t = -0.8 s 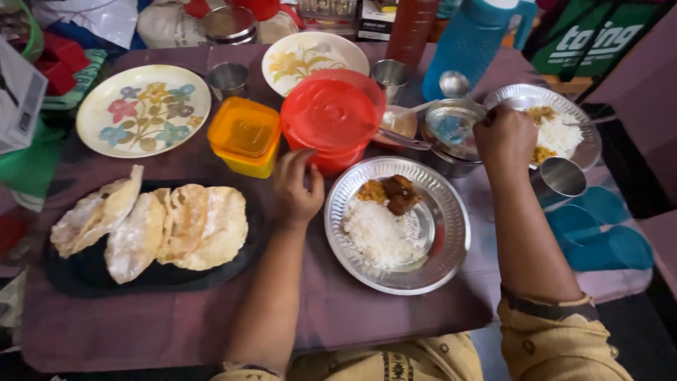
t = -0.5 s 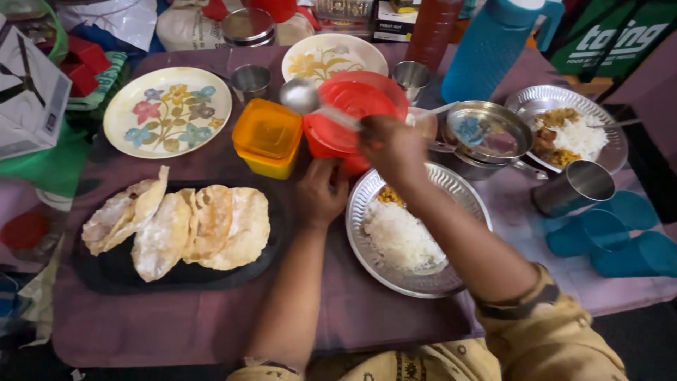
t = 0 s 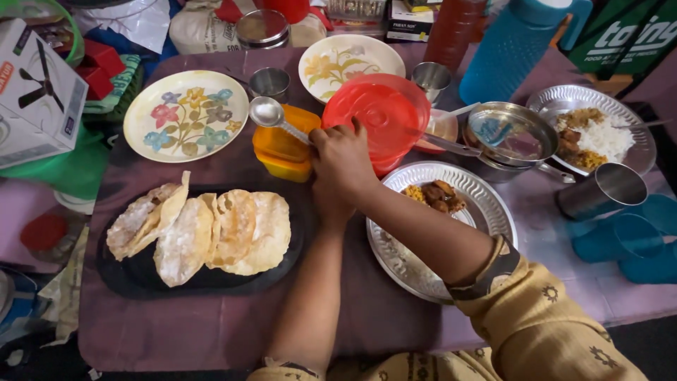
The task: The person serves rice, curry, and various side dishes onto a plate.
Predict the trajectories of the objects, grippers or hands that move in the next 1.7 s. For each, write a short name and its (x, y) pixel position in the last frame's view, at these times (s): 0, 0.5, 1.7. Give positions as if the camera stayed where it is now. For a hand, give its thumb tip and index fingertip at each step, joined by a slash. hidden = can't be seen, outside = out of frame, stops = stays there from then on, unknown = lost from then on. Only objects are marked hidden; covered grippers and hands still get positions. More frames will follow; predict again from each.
small steel ladle: (291, 128) (290, 134) (319, 161)
left hand: (355, 173)/(345, 161) (345, 173)/(333, 164) (347, 185)/(352, 179)
right hand: (313, 150)/(316, 142) (309, 157)/(311, 144) (536, 167)/(536, 159)

